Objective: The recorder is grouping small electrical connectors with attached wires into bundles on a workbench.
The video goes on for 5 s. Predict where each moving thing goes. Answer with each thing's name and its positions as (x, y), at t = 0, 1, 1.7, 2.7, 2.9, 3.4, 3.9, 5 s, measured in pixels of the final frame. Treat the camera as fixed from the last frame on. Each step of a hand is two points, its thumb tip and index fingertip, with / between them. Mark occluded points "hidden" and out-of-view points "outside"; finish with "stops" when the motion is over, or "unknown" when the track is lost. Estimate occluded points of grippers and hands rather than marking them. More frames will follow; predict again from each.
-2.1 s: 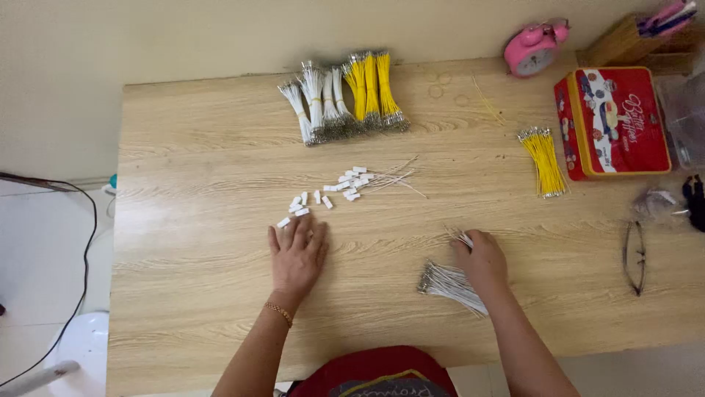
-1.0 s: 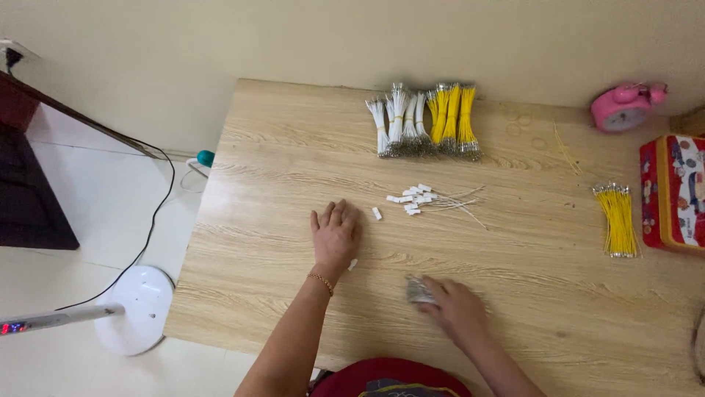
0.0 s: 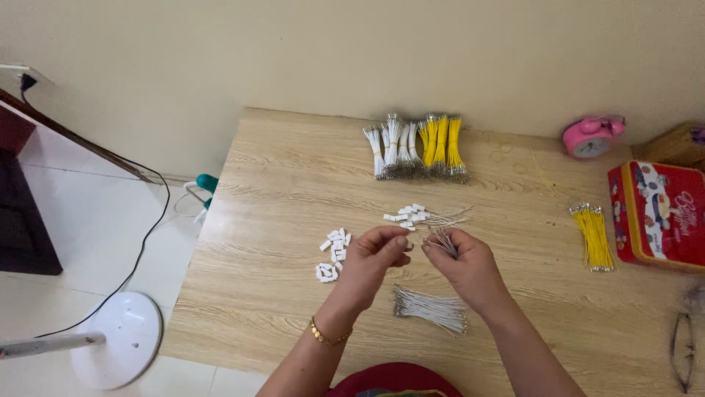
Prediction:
small bunch of white wires: (443, 244) (440, 249) (441, 246) (499, 230) (464, 236) (452, 226) (455, 238) (447, 244)
white plastic connector: (407, 243) (412, 242) (415, 245) (405, 227) (404, 225) (404, 225) hidden hidden
white plastic connector: hidden hidden hidden hidden hidden (387, 213) (409, 220) (420, 231)
left hand: (405, 239)/(405, 231) (400, 236)/(405, 227) (404, 238)/(405, 237) (404, 223)/(398, 210) (348, 229)/(346, 224) (394, 214)/(387, 203) (401, 220)/(408, 208) (414, 233)/(412, 228)
right hand: (426, 252)/(428, 245) (427, 254)/(429, 248) (430, 255)/(429, 248) (491, 233)/(497, 221) (452, 240)/(453, 239) (437, 229)/(434, 221) (441, 245)/(436, 234) (439, 251)/(438, 245)

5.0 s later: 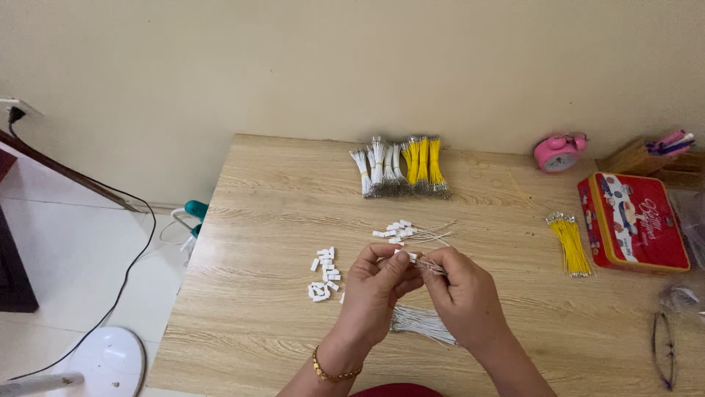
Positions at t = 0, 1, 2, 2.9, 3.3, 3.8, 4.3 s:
small bunch of white wires: (433, 267) (467, 261) (432, 260) (434, 270) (431, 270) (426, 262) (412, 263)
white plastic connector: (407, 256) (386, 254) hidden hidden hidden hidden hidden
left hand: (402, 258)/(399, 253) (380, 257)/(365, 243) (388, 257)/(394, 244) (383, 253)/(390, 245) (382, 255)/(387, 249) stops
right hand: (426, 274)/(425, 269) (462, 262)/(464, 264) (419, 265)/(419, 266) (421, 276)/(417, 267) (418, 276)/(416, 270) (419, 265)/(414, 271) (405, 271)/(405, 269)

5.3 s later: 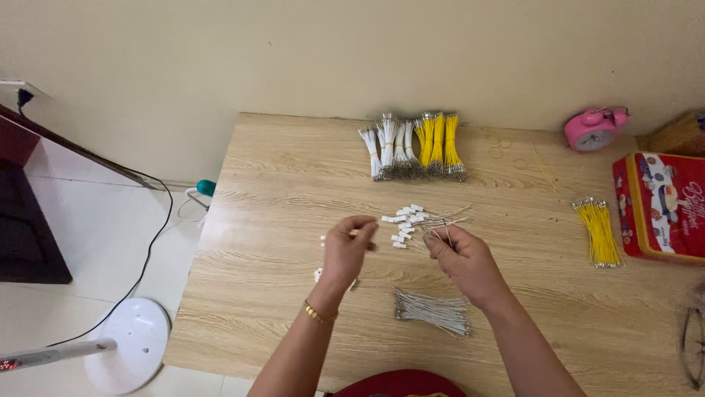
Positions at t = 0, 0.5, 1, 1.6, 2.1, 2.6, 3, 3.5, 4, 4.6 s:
small bunch of white wires: (441, 235) (448, 244) (448, 257) (444, 256) (435, 251) (417, 254) (429, 240) (445, 239) (450, 249) (446, 250)
white plastic connector: hidden (411, 240) (411, 243) (411, 246) (415, 246) (399, 250) (407, 244) hidden hidden hidden
left hand: (376, 227)/(374, 220) (412, 243)/(415, 241) (400, 237)/(406, 232) (396, 232)/(401, 245) (403, 233)/(402, 247) (394, 236)/(383, 234) (336, 249)/(332, 249) (378, 225)/(378, 216) (398, 232)/(406, 226) (404, 233)/(406, 234)
right hand: (431, 240)/(429, 245) (435, 246)/(430, 249) (430, 259)/(430, 261) (428, 260)/(432, 261) (427, 255)/(425, 258) (414, 260)/(412, 257) (429, 247)/(423, 242) (429, 246)/(427, 242) (437, 254)/(432, 246) (435, 254)/(428, 255)

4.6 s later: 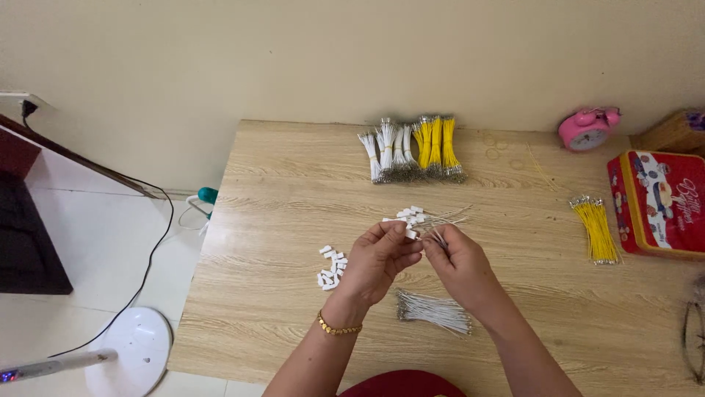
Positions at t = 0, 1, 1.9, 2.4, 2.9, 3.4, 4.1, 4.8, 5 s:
small bunch of white wires: (439, 240) (426, 234) (438, 244) (430, 246) (424, 244) (407, 246) (424, 237) (429, 245) (432, 240)
white plastic connector: hidden hidden (405, 235) (408, 239) (408, 242) (392, 241) (378, 231) stops
white plastic connector: hidden hidden hidden hidden hidden hidden (333, 236) (406, 236) (406, 237)
left hand: (398, 226)/(401, 228) (326, 268)/(331, 252) (396, 230)/(395, 225) (399, 234)/(395, 231) (401, 238)/(396, 237) (374, 248)/(364, 234) (344, 242)/(335, 231) (395, 233)/(395, 226) (394, 234)/(394, 227)
right hand: (428, 245)/(422, 246) (424, 238)/(419, 235) (427, 247)/(422, 252) (422, 248)/(419, 252) (421, 248)/(418, 256) (402, 250)/(401, 254) (420, 242)/(415, 239) (422, 251)/(421, 248) (423, 245)/(419, 241)

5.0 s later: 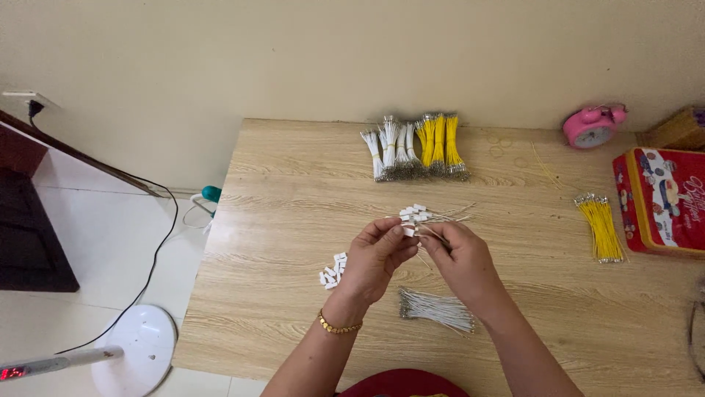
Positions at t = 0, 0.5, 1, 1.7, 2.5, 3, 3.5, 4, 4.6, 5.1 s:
small bunch of white wires: (434, 235) (424, 246) (424, 238) (419, 248) (437, 245) (434, 247) (427, 245) (415, 249) stops
white plastic connector: hidden hidden hidden hidden (400, 237) (403, 235) (401, 237) (400, 243) (400, 266) (400, 266)
left hand: (396, 229)/(396, 222) (400, 242)/(397, 238) (359, 280)/(349, 258) (379, 257)/(376, 243) (388, 230)/(396, 223) (391, 235)/(395, 224) (392, 235)/(391, 228) (396, 242)/(395, 235) (343, 279)/(346, 265) (356, 259)/(357, 250)
right hand: (425, 240)/(421, 236) (419, 249)/(416, 250) (422, 243)/(423, 239) (416, 253)/(415, 250) (424, 253)/(424, 243) (421, 251)/(422, 245) (416, 249)/(416, 245) (410, 252)/(409, 249) (424, 248)/(419, 243) (409, 256)/(407, 251)

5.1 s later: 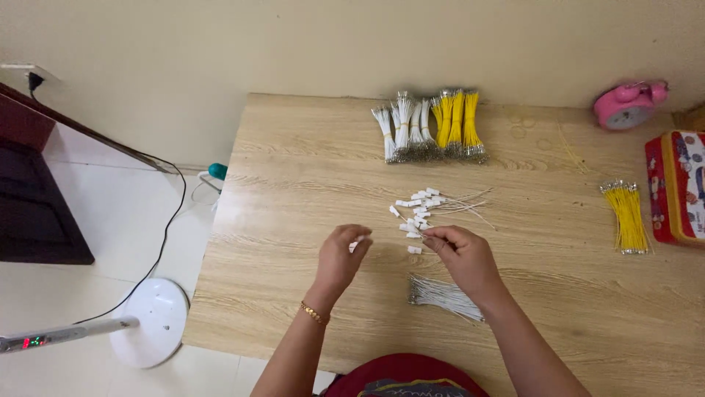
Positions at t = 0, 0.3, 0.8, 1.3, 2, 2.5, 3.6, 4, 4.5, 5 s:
small bunch of white wires: (434, 237) (445, 238) (448, 242) (447, 238) hidden hidden hidden hidden hidden hidden
white plastic connector: hidden (403, 229) (421, 233) (426, 233) (424, 242) (421, 245) (421, 245) (421, 245) hidden hidden
white plastic connector: hidden hidden hidden hidden hidden hidden (359, 241) (403, 234) (421, 237) hidden
small bunch of white wires: hidden hidden hidden hidden hidden (430, 286) (447, 246) (444, 244) (445, 237) (449, 240)
left hand: (370, 243)/(370, 234) (407, 234)/(407, 216) (412, 233)/(416, 223) (414, 231)/(417, 225) (369, 247)/(367, 234) (358, 254)/(356, 248) (363, 242)/(360, 238) (397, 233)/(401, 221) (417, 238)/(420, 229) (422, 240)/(427, 236)
right hand: (427, 244)/(425, 238) (431, 242)/(430, 233) (442, 244)/(439, 243) (441, 239)/(438, 237) (443, 245)/(436, 234) (434, 291)/(440, 287) (441, 259)/(443, 259) (431, 253)/(433, 244) (432, 242)/(430, 239) (434, 250)/(435, 241)

